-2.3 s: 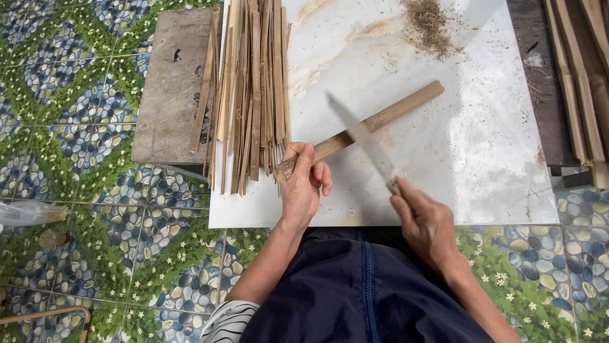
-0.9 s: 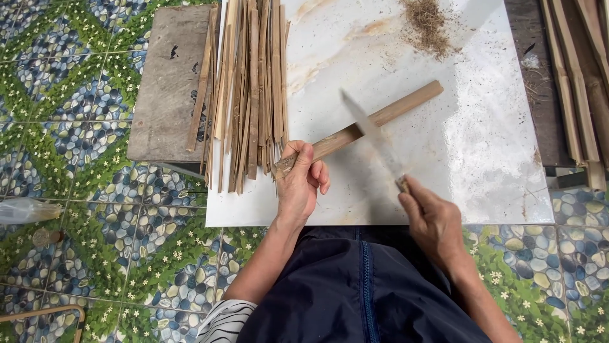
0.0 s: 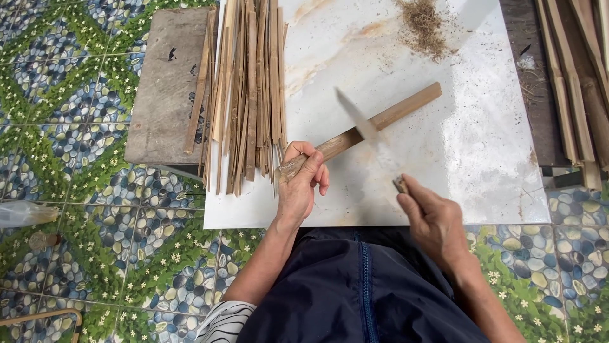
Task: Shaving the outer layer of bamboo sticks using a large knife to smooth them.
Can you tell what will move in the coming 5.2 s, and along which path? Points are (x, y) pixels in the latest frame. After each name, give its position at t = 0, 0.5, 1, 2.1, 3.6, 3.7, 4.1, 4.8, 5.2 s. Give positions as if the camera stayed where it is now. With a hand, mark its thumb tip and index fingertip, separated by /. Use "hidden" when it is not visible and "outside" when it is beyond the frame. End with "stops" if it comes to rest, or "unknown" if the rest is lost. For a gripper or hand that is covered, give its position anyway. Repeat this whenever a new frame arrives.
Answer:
large knife: (377, 144) (375, 141) (402, 131) (374, 142) (363, 152) (411, 128) (415, 125) (409, 130) (410, 131)
right hand: (400, 193)/(402, 176) (401, 191)/(402, 175) (423, 182)/(426, 166) (400, 193)/(402, 174) (391, 203)/(391, 182) (420, 183)/(422, 167) (431, 180)/(435, 163) (427, 186)/(432, 170) (429, 184)/(431, 169)

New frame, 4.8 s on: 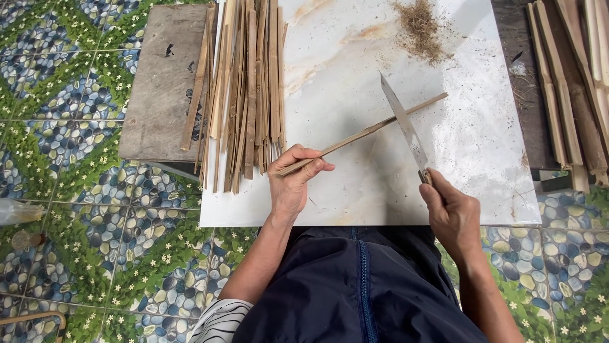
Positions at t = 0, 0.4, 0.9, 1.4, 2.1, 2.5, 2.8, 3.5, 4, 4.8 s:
large knife: (408, 131) (409, 132) (352, 162) (403, 132) (378, 142) (396, 135) (399, 133) (377, 140) (375, 146) (368, 149)
left hand: (323, 159)/(320, 153) (321, 156)/(318, 150) (321, 159)/(318, 153) (317, 162)/(313, 156) (327, 158)/(317, 161) (324, 154)/(309, 160) (327, 159)/(311, 163) (328, 159)/(312, 162) (328, 160)/(311, 164) (319, 157)/(304, 164)
right hand: (424, 186)/(429, 171) (426, 185)/(428, 170) (381, 211)/(384, 185) (413, 184)/(419, 166) (405, 193)/(406, 174) (413, 184)/(416, 167) (412, 184)/(414, 168) (402, 190)/(403, 172) (399, 193)/(401, 174) (394, 197)/(396, 178)

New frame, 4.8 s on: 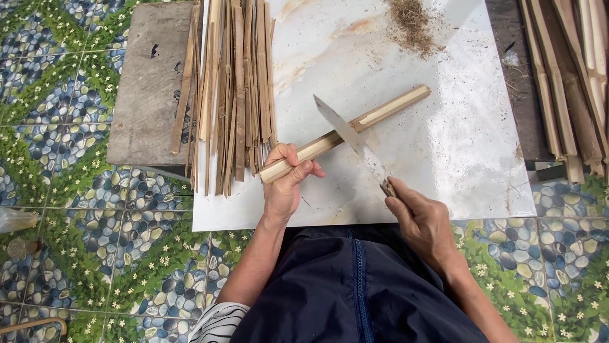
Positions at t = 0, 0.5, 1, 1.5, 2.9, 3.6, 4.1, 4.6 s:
large knife: (361, 149) (368, 137) (346, 152) (383, 133) (406, 120) (398, 122) (393, 127) (364, 140)
wide split bamboo strip: (345, 132) (348, 127) (342, 130) (344, 131) (335, 134) (324, 136) stops
left hand: (310, 160)/(294, 167) (310, 157)/(302, 161) (308, 159)/(301, 161) (309, 160)/(302, 161) (300, 158)/(298, 149) (288, 155)/(284, 146) (299, 161)/(296, 147) (305, 162)/(302, 154)
right hand: (388, 198)/(390, 178) (402, 183)/(399, 166) (378, 202)/(379, 181) (400, 180)/(404, 164) (423, 165)/(424, 154) (415, 173)/(417, 158) (416, 184)/(421, 166) (400, 203)/(399, 182)

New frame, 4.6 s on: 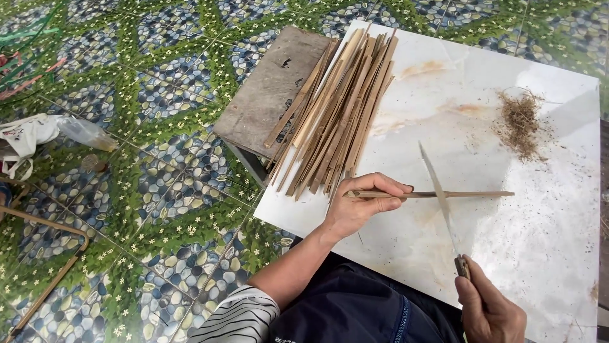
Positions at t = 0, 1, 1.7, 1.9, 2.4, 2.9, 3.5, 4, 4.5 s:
large knife: (445, 210) (488, 214) (506, 218) (449, 217) (498, 215) (505, 218) (476, 215) (496, 215) (452, 210)
left hand: (398, 206)/(399, 197) (387, 196)/(375, 188) (396, 197)/(370, 191) (396, 199)/(370, 191) (392, 196)/(367, 190) (386, 190)/(363, 186) (388, 194)/(365, 186) (388, 196)/(367, 187) (390, 195)/(370, 185)
right hand: (462, 284)/(467, 264) (492, 275)/(500, 259) (505, 269)/(510, 258) (463, 274)/(468, 259) (500, 263)/(500, 256) (510, 265)/(508, 260) (486, 264)/(487, 255) (505, 265)/(505, 256) (468, 261)/(471, 249)

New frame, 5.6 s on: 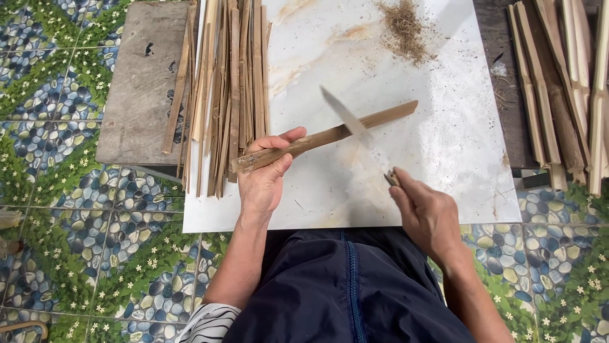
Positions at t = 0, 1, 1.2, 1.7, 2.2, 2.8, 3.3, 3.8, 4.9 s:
large knife: (365, 140) (411, 128) (372, 139) (409, 135) (373, 144) (413, 127) (347, 36) (449, 41) (378, 141)
wide split bamboo strip: (325, 137) (325, 139) (322, 140) (319, 141) (321, 141) (314, 139) (327, 104) (385, 98) (342, 142)
left hand: (293, 155)/(285, 147) (289, 157)/(282, 152) (284, 154)/(279, 143) (292, 160)/(266, 147) (293, 160)/(265, 151) (285, 157)/(258, 146) (311, 65)/(299, 23) (324, 165)/(342, 119) (300, 153)/(300, 164)
right hand: (396, 182)/(396, 168) (422, 174)/(425, 162) (400, 189)/(401, 170) (425, 181)/(426, 169) (398, 193)/(397, 177) (433, 169)/(430, 160) (345, 135)/(349, 118) (388, 99)/(391, 115) (398, 192)/(400, 170)

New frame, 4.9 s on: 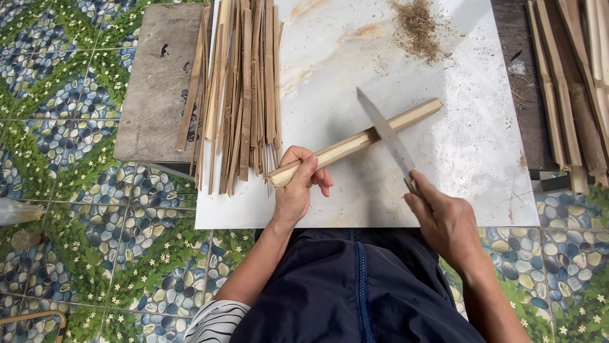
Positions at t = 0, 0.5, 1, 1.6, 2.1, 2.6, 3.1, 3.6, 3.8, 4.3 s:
large knife: (392, 143) (356, 167) (397, 142) (358, 159) (401, 134) (356, 158) (388, 142) (417, 127) (375, 149) (432, 116)
wide split bamboo strip: (355, 143) (358, 140) (357, 139) (358, 138) (357, 138) (358, 137) (355, 135) (355, 133) (353, 134) (348, 131)
left hand: (312, 154)/(312, 166) (316, 154)/(315, 163) (315, 153)/(316, 164) (320, 155)/(319, 164) (317, 153)/(317, 162) (320, 153)/(319, 161) (313, 150)/(312, 156) (310, 148)/(308, 153) (308, 147)/(306, 152) (305, 147)/(303, 136)
right hand: (412, 195)/(414, 172) (391, 219)/(385, 191) (418, 194)/(417, 172) (389, 213)/(384, 188) (420, 188)/(419, 167) (388, 213)/(383, 187) (407, 190)/(406, 170) (427, 177)/(430, 159) (401, 196)/(400, 176) (443, 160)/(444, 148)

